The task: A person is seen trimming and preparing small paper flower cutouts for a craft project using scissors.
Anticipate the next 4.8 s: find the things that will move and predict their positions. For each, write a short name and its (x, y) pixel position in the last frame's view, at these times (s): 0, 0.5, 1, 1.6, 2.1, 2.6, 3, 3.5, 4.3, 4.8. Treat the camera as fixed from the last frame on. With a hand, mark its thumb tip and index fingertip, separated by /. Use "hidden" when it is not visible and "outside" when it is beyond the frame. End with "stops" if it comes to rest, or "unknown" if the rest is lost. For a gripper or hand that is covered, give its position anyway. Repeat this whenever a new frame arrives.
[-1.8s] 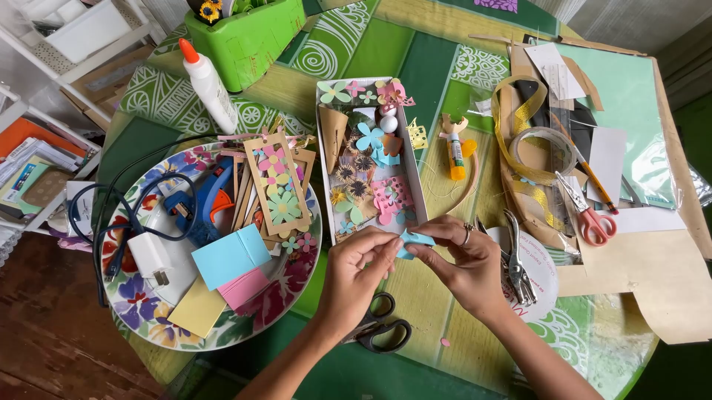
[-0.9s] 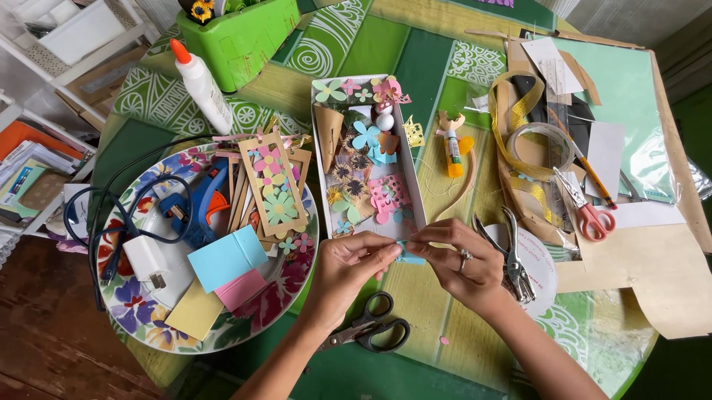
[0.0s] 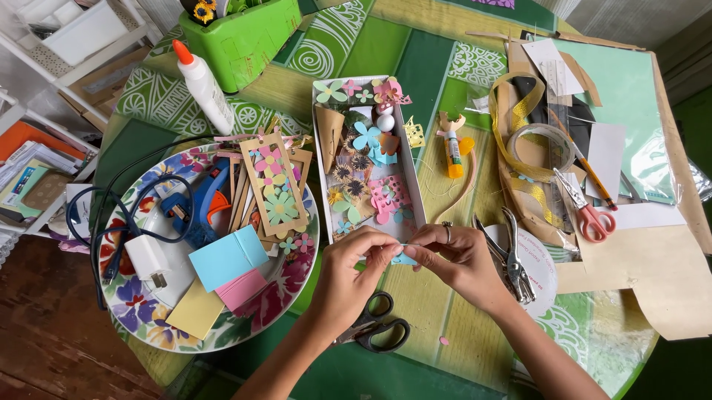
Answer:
small light blue paper piece: (404, 254) (405, 255) (405, 251) (410, 226) (391, 230) (412, 243) (402, 232) (407, 235) (406, 238) (410, 240)
left hand: (397, 248)/(398, 250) (394, 248)/(400, 257) (392, 246)/(403, 250) (398, 244)/(390, 233) (386, 244)/(382, 249) (399, 253)/(403, 249) (393, 245)/(393, 242) (402, 251)/(403, 248) stops
right hand: (406, 252)/(401, 257) (408, 251)/(407, 262) (411, 250)/(413, 256) (417, 233)/(417, 244) (411, 260)/(393, 233) (411, 247)/(419, 258) (400, 251)/(404, 260) (410, 256)/(413, 262) (400, 264)/(403, 258) (403, 258)/(404, 264)

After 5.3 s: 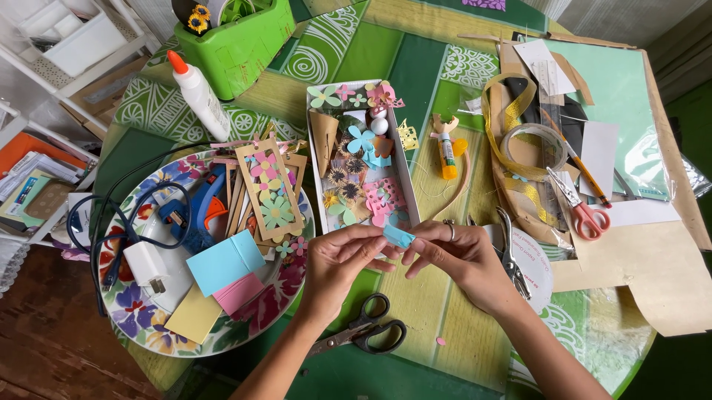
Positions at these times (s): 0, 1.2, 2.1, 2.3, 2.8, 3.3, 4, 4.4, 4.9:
small light blue paper piece: (398, 236) (391, 252) (403, 232) (399, 236) (396, 233) stops
left hand: (387, 240)/(390, 234) (389, 252)/(397, 258) (402, 261)/(398, 257) (396, 254)/(396, 251) (390, 251)/(397, 250) (391, 250)/(397, 258) (389, 248)/(395, 257) (392, 249)/(399, 247) (388, 249)/(395, 254)

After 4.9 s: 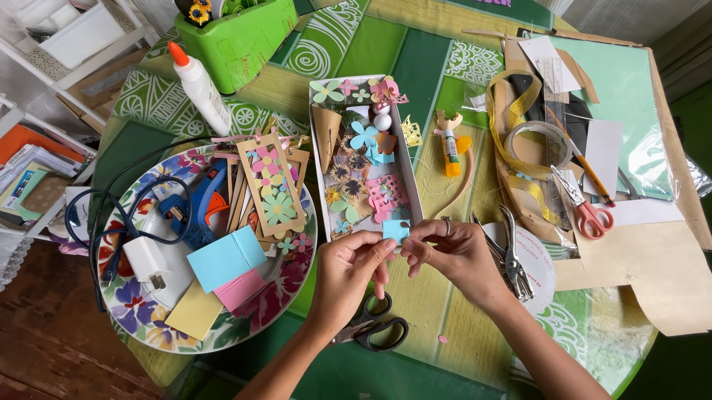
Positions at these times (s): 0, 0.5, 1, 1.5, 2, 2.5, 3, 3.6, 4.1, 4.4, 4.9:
small light blue paper piece: (396, 230) (390, 232) (396, 235) (408, 228) (369, 216) (284, 194) (316, 204) (345, 214) stops
black-handled scissors: (364, 326) (364, 326) (364, 326) (364, 326) (364, 326) (378, 319) (371, 268) (370, 265) (371, 261) (370, 259) (371, 265)
left hand: (392, 247)/(399, 252) (392, 244)/(395, 258) (398, 251)/(395, 263) (396, 252)/(398, 243) (366, 233)/(372, 240) (290, 211)/(291, 216) (318, 224)/(324, 220) (344, 234)/(349, 239) stops
right hand: (407, 243)/(403, 250) (411, 244)/(402, 246) (402, 253)/(403, 256) (418, 236)/(414, 241) (393, 323)/(379, 313) (428, 327)/(408, 313) (383, 304)/(357, 289) (384, 306)/(359, 289) (379, 303)/(361, 289) (374, 300)/(363, 292) (373, 300)/(357, 287)

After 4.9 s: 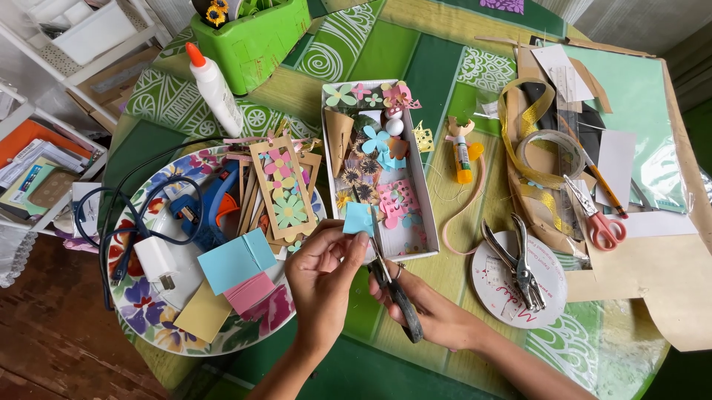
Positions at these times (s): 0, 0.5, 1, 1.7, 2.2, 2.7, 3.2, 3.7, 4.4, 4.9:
black-handled scissors: (384, 270) (382, 272) (384, 270) (388, 268) (392, 268) (392, 260) (388, 268) (391, 267) (395, 261) (389, 263)
left hand: (363, 240)/(367, 244) (366, 242)/(370, 260) (372, 246)/(376, 259) (370, 241)/(370, 260) (366, 242)/(357, 263) (374, 243)/(378, 241) (376, 245)/(376, 254) (367, 252)/(366, 254) (382, 252)/(380, 246) (364, 240)/(364, 253)
right hand: (386, 305)/(368, 291) (381, 307)/(372, 295) (382, 307)/(372, 300) (387, 301)/(372, 297) (394, 299)/(389, 299) (389, 294)/(380, 290) (385, 302)/(370, 284) (395, 302)/(392, 300) (394, 296)/(386, 294) (388, 295)/(378, 287)

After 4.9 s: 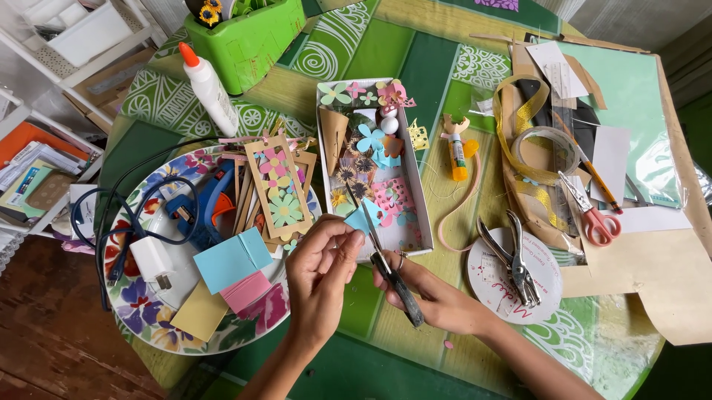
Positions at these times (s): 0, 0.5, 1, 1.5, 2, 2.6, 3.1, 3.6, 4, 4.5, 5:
small light blue paper piece: (363, 218) (366, 222) (381, 219) (377, 225) (373, 231) (384, 222) (380, 233) (394, 233) (387, 239) (376, 237) (383, 229)
left hand: (358, 238)/(358, 252) (359, 237)/(357, 255) (377, 246)/(375, 235) (368, 245)/(373, 252) (361, 247)/(360, 260) (373, 241)/(376, 243) (367, 250)/(369, 252) (387, 256)/(384, 242) (377, 255)/(380, 256) (372, 249)/(374, 246) (382, 253)/(381, 239)
right hand: (383, 292)/(374, 285) (389, 293)/(382, 292) (387, 293)/(374, 279) (387, 300)/(363, 281) (401, 297)/(389, 288) (386, 292)/(373, 279) (395, 298)/(384, 288) (390, 301)/(367, 266) (385, 306)/(366, 275) (394, 298)/(385, 290) (392, 298)/(379, 288)

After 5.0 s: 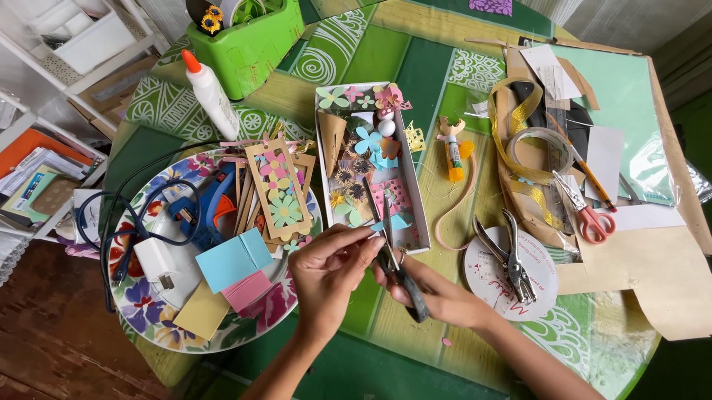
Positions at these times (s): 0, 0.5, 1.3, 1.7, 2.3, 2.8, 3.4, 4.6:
black-handled scissors: (393, 257) (389, 266) (401, 261) (392, 257) (389, 261) (392, 260) (406, 259) (422, 237)
left hand: (379, 249)/(377, 236) (375, 247)/(377, 245) (373, 248)/(375, 245) (372, 244)/(375, 228) (370, 241)/(374, 244) (369, 240)/(372, 245) (373, 245)/(375, 245) (366, 243)/(367, 242)
right hand: (389, 293)/(376, 285) (382, 296)/(363, 267) (405, 293)/(395, 283) (387, 289)/(376, 283) (384, 291)/(372, 278) (393, 292)/(383, 284) (404, 287)/(414, 284) (415, 260)/(422, 266)

